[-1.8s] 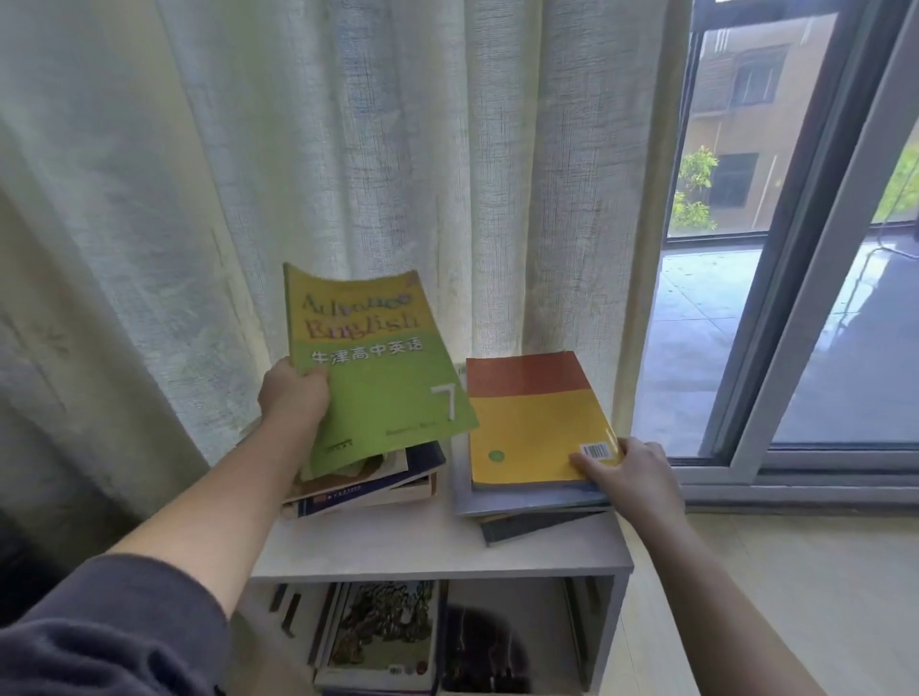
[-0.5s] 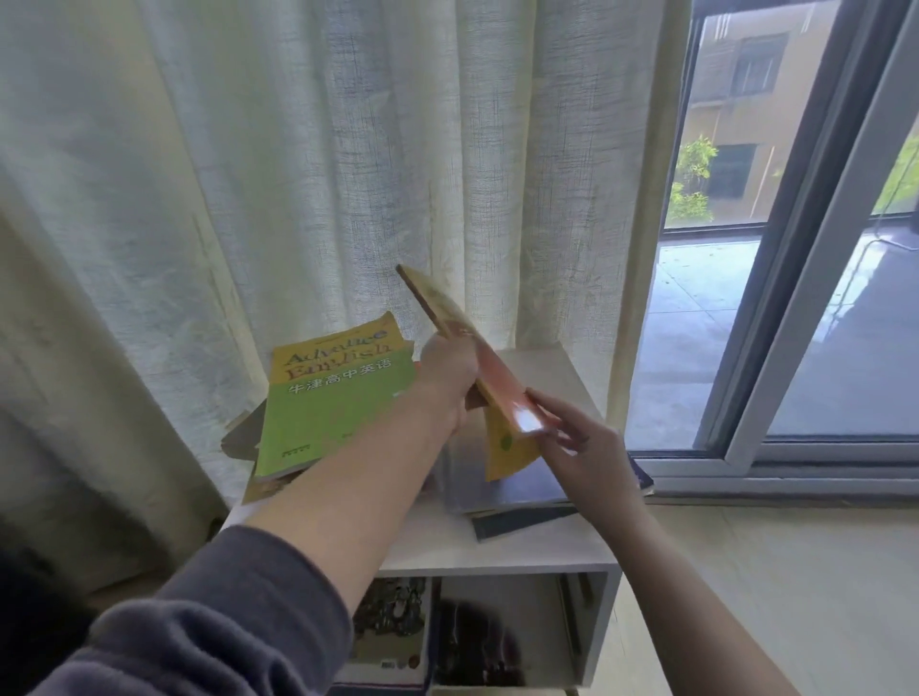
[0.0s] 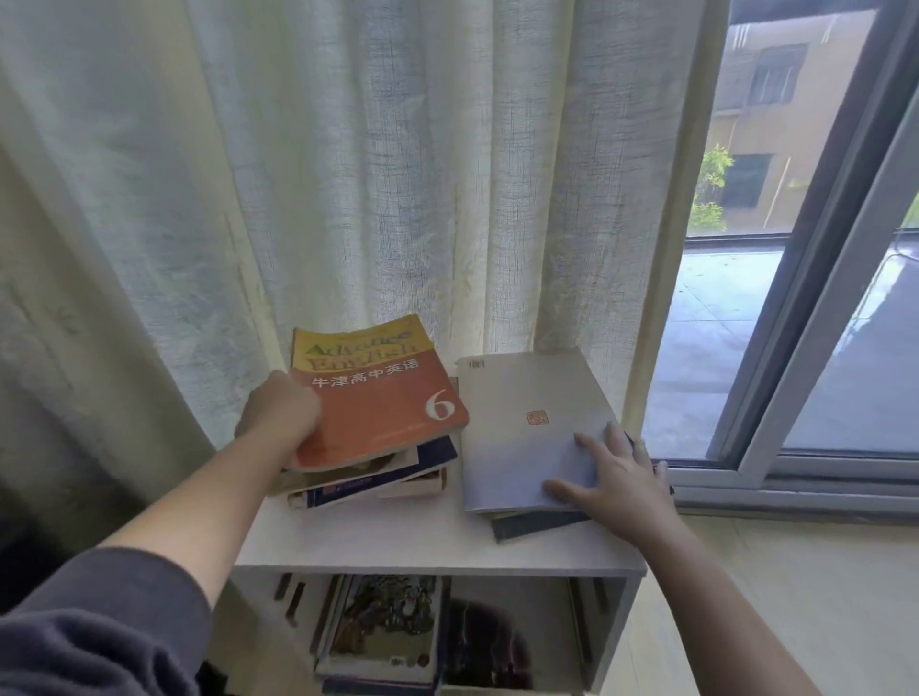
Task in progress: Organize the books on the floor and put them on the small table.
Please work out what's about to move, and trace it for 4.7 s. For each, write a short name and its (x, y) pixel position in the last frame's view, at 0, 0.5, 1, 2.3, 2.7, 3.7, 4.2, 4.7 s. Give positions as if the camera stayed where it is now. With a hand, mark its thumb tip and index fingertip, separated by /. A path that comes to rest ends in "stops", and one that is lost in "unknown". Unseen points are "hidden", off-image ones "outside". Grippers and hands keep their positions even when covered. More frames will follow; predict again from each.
white physics textbook with satellite cover: (531, 428) (533, 418) (614, 360) (568, 443) (513, 639) outside (505, 686) (512, 653)
left hand: (303, 393)/(297, 398) (444, 408)/(451, 391) (512, 404)/(500, 325) (456, 444)/(452, 417) (405, 621)/(418, 616) outside outside outside
right hand: (546, 480)/(576, 433) (573, 468)/(561, 434) (686, 399)/(672, 409) (658, 525)/(641, 498) (609, 648)/(597, 627) outside outside outside

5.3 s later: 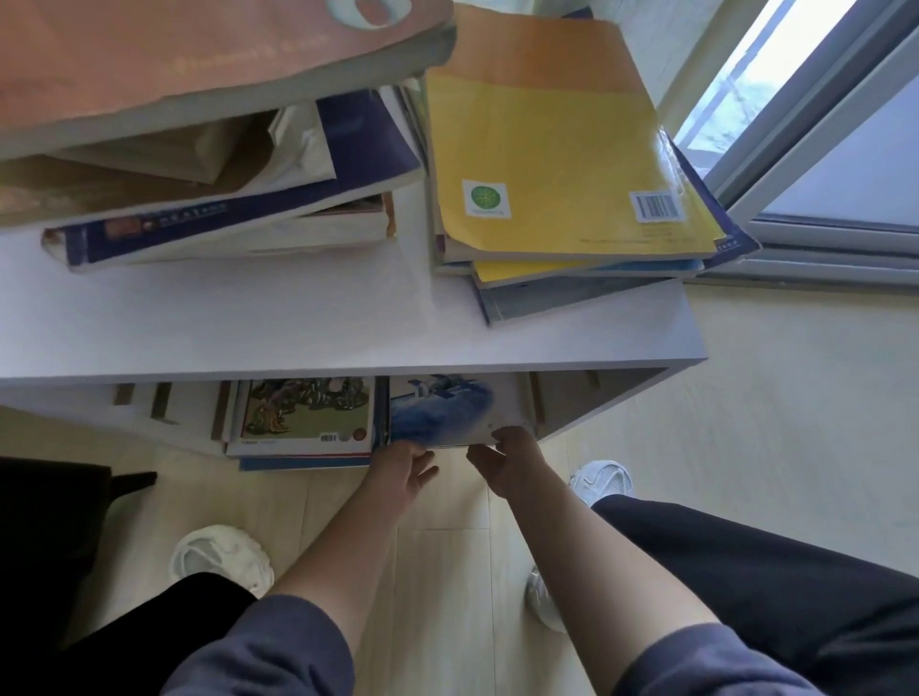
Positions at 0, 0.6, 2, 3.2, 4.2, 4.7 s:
pair of English textbooks (green 8 and orange): (553, 136) (553, 136) (625, 97) hidden outside outside
left hand: (426, 457)/(422, 437) (425, 431)/(426, 441) (598, 208)/(557, 176) unknown
right hand: (485, 438)/(483, 433) (505, 422)/(498, 421) (761, 190)/(714, 234) outside outside (649, 196)/(647, 166)

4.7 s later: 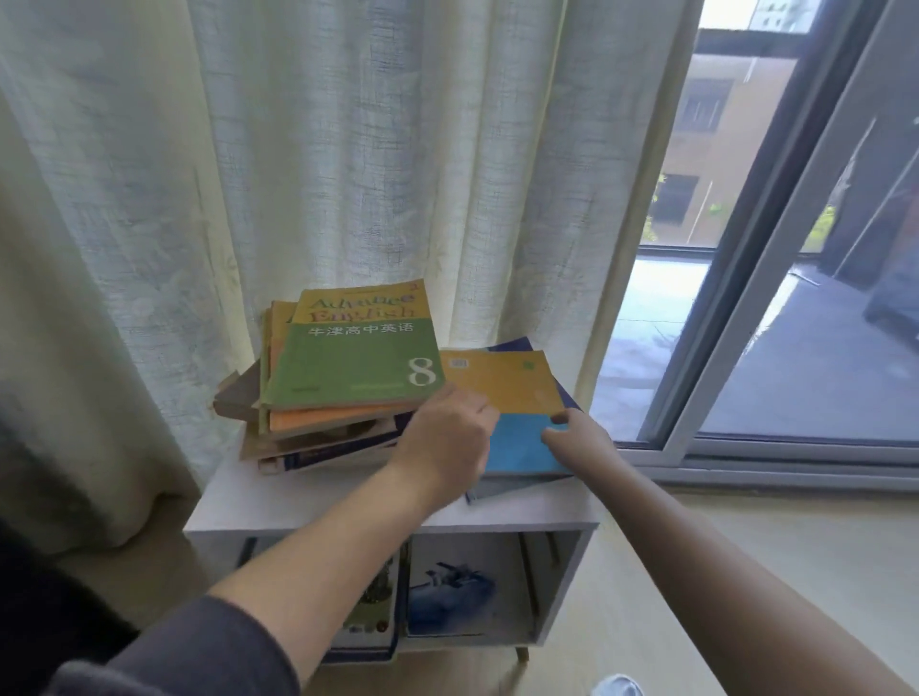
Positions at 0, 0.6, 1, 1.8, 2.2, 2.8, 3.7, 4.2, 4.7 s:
blue and yellow Advance with English 9 textbook: (510, 408) (512, 406) (535, 396) (539, 401) (394, 336) (357, 337) (358, 346) stops
grey and navy mathematics 3 textbook: (505, 485) (505, 485) (505, 485) (505, 485) (505, 485) (505, 485) (536, 449) (491, 604) outside
left hand: (472, 436)/(482, 427) (524, 472)/(506, 425) (492, 443)/(517, 409) (445, 271)/(454, 281) (333, 344)/(337, 336) (403, 358)/(381, 326) (480, 468)/(479, 498) (407, 666)/(422, 606) outside
right hand: (548, 433)/(552, 417) (559, 439)/(560, 425) (597, 405)/(598, 384) (595, 409)/(582, 404) (461, 366)/(460, 366) (500, 397)/(521, 388) (622, 488)/(614, 481) (614, 610)/(615, 601) outside

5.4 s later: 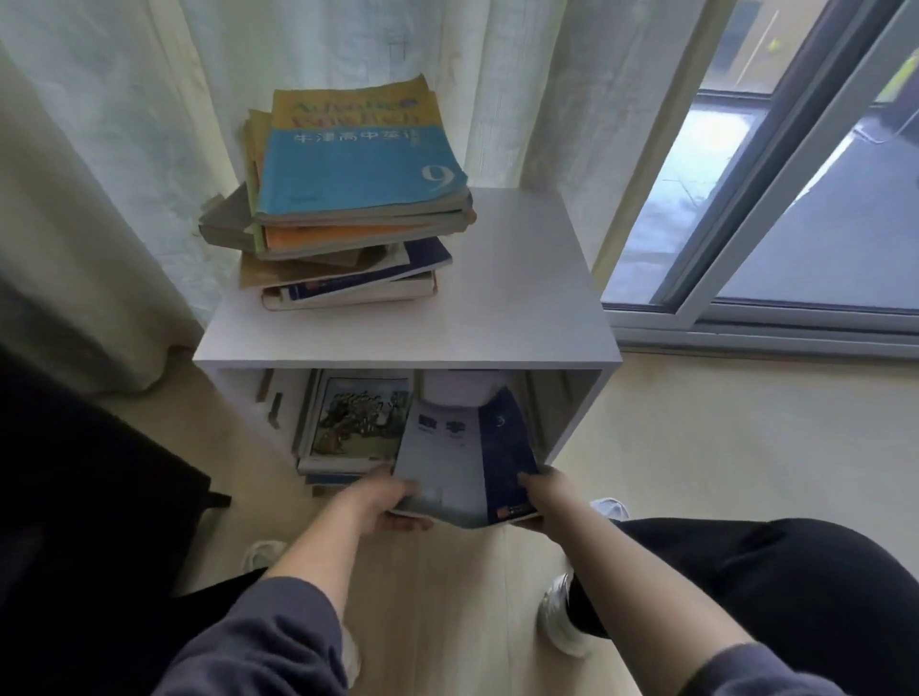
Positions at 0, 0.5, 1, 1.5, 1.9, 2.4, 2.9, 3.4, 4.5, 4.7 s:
blue and yellow Advance with English 9 textbook: (359, 151) (359, 151) (359, 151) (359, 151) (359, 151) (349, 146) (357, 151) (423, 194) (559, 227) (567, 230)
grey and navy mathematics 3 textbook: (462, 459) (473, 441) (475, 433) (474, 418) (472, 425) stops
left hand: (418, 488)/(421, 488) (432, 498)/(431, 495) (444, 484)/(436, 464) (435, 434)/(431, 426) (381, 325)/(401, 344) (261, 225)/(255, 202) (261, 220)/(283, 202) (359, 232)/(360, 251) (497, 277)/(473, 231) (510, 255)/(482, 219)
right hand: (518, 484)/(515, 478) (515, 478)/(513, 475) (500, 452)/(502, 451) (492, 435)/(489, 429) (471, 364)/(450, 358) (431, 165)/(447, 200) (410, 183)/(430, 198) (468, 221)/(468, 232) (589, 268)/(591, 245) (601, 252)/(596, 233)

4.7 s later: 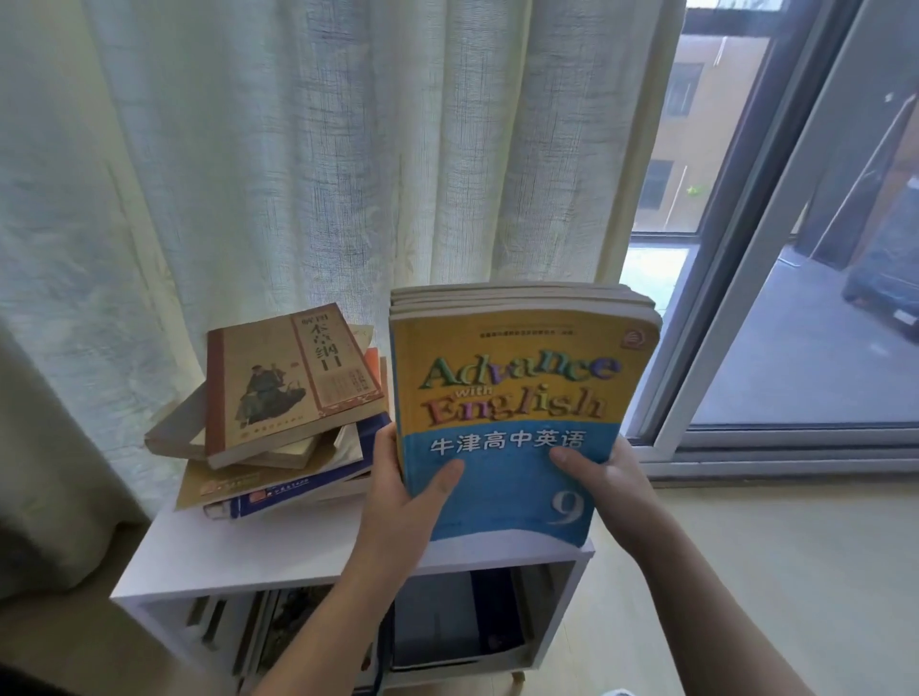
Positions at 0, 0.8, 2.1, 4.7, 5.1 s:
blue and yellow Advance with English 9 textbook: (514, 428) (504, 425) (463, 633) hidden (448, 606)
left hand: (459, 458)/(430, 423) (457, 449)/(428, 414) (410, 655)/(380, 632) unknown
right hand: (548, 451)/(544, 421) (535, 449)/(542, 426) (510, 672)/(519, 637) unknown

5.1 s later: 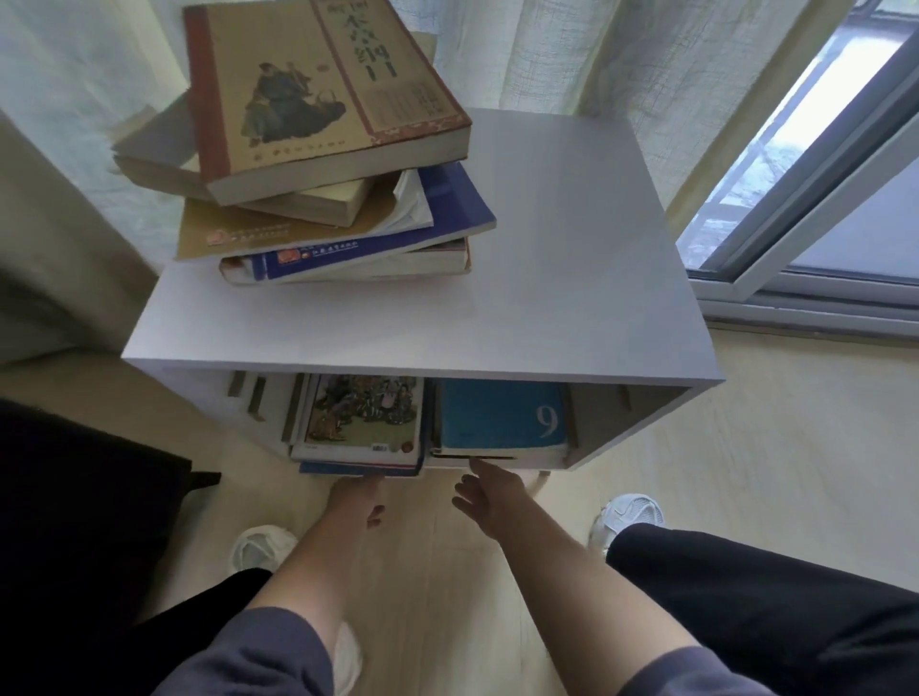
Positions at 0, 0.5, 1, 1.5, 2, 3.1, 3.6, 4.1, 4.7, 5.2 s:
stack of magazines with illustrated cover: (362, 413) (354, 416) (352, 426) (419, 428) (504, 407) (522, 410) (520, 412) stops
left hand: (386, 473)/(378, 486) (357, 440)/(353, 456) (360, 472)/(360, 486) (379, 460)/(372, 461) (460, 417)/(444, 416) (473, 440)/(453, 381) (447, 423)/(454, 378) (446, 458)/(450, 398) (460, 453)/(445, 429) (459, 445)/(438, 431)
right hand: (461, 465)/(462, 471) (395, 444)/(415, 457) (390, 463)/(402, 456) (466, 451)/(470, 439) (531, 427)/(537, 415) (529, 462)/(558, 436) (534, 435)/(538, 439) (537, 453)/(543, 450) (530, 458)/(533, 452) (544, 429)/(545, 425)

